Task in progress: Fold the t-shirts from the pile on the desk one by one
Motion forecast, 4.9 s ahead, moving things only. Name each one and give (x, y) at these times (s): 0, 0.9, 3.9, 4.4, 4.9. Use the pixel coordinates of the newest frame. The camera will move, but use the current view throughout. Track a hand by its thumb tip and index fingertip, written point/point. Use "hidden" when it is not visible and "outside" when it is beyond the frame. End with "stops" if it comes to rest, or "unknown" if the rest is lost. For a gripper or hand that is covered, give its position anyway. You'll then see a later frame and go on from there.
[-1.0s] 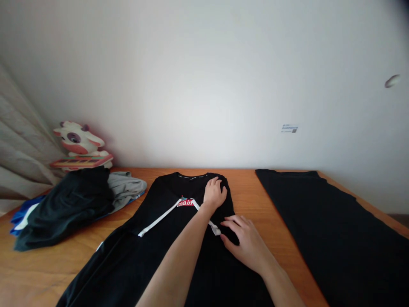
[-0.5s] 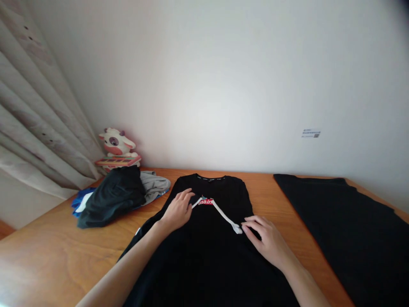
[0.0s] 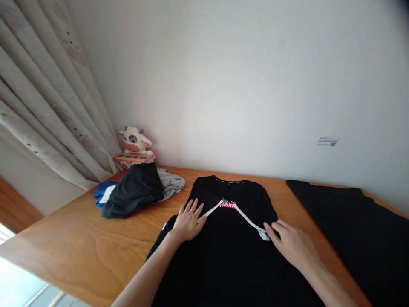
black t-shirt with white hem and red logo: (225, 252) (229, 243) (242, 259) (234, 227) (234, 224)
left hand: (205, 217)/(204, 204) (209, 207)/(209, 202) (153, 239)/(154, 232) (161, 206)/(163, 200) (181, 236)/(173, 235)
right hand: (266, 225)/(271, 234) (247, 215)/(250, 203) unknown

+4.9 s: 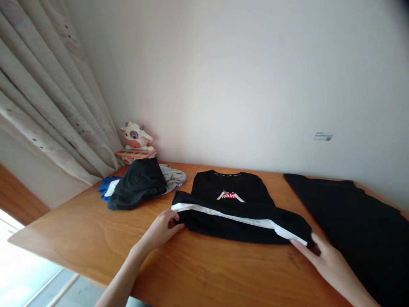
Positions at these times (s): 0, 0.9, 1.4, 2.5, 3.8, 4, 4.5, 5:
black t-shirt with white hem and red logo: (233, 213) (236, 250) (235, 247) (232, 231) (233, 227) (234, 227) (232, 217) (234, 215)
left hand: (184, 224)/(177, 223) (151, 252)/(153, 252) (167, 217)/(172, 213) (184, 190)/(181, 186) (181, 196)/(172, 207) (177, 211)/(173, 215) (182, 199)/(177, 201) (171, 224)/(168, 212)

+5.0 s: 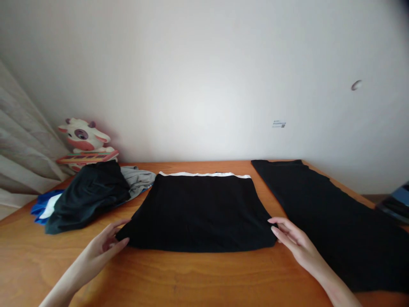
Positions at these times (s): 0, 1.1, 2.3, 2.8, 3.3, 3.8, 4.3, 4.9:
black t-shirt with white hem and red logo: (203, 211) (205, 214) (210, 214) (211, 217) (210, 224) (206, 232) (203, 238) (204, 243)
left hand: (131, 237)/(130, 222) (120, 227)/(121, 223) (143, 212)/(144, 212) (124, 225)/(127, 224) (133, 227)/(139, 224) (188, 231)/(188, 212) (196, 183)/(194, 188) (181, 184)/(182, 189)
right hand: (275, 229)/(269, 223) (283, 228)/(277, 213) unknown

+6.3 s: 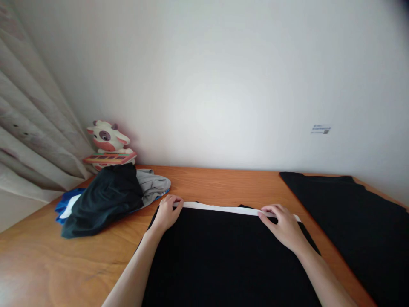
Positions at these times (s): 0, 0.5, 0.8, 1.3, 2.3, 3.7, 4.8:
black t-shirt with white hem and red logo: (224, 258) (222, 250) (224, 245) (225, 245) (227, 267) (269, 262) outside
left hand: (183, 200)/(183, 203) (173, 192)/(172, 194) (186, 202)/(180, 202) (190, 205)/(183, 207) (193, 236)/(186, 228) (229, 193)/(233, 192) outside
right hand: (261, 213)/(263, 212) (277, 207)/(277, 208) (262, 211)/(262, 211) (252, 217)/(256, 214) (256, 215)/(259, 217) outside outside

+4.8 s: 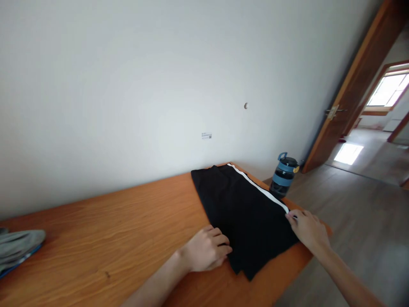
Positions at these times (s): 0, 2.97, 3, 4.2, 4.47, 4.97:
black t-shirt with white hem and red logo: (246, 217) (202, 206) stops
dark charcoal t-shirt: hidden (74, 268) (84, 263) (79, 285) (82, 285) (113, 261)
left hand: (226, 259)/(232, 253) outside/(102, 279) outside/(109, 282) outside/(43, 301) outside/(68, 270) outside/(86, 277)
right hand: (287, 214)/(288, 216) (150, 227)/(157, 217) (150, 227)/(157, 217) (96, 283)/(110, 249) outside/(76, 290) (136, 227)/(117, 241)

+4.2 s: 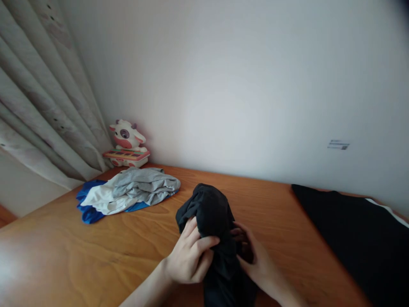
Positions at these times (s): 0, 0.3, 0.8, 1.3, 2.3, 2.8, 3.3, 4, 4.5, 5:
dark charcoal t-shirt: (216, 239) (221, 242) (237, 237) (242, 237) (223, 243) (230, 236) (227, 232) (231, 221) (234, 228) (232, 232)
left hand: (204, 248)/(219, 242) (218, 258)/(231, 229) (230, 284)/(228, 240) (216, 236)/(216, 221) (210, 216)/(209, 218) (210, 221)/(206, 218) (189, 209)/(189, 200) (185, 219)/(195, 201) (200, 227)/(201, 213) (209, 262)/(215, 232)
right hand: (231, 249)/(230, 223) (225, 276)/(216, 242) (264, 221)/(238, 221) (280, 220)/(283, 211) (249, 232)/(252, 232) (281, 223)/(277, 221) (278, 224)/(289, 218) (268, 225)/(270, 226) (263, 233)/(262, 225) (254, 240)/(254, 219)

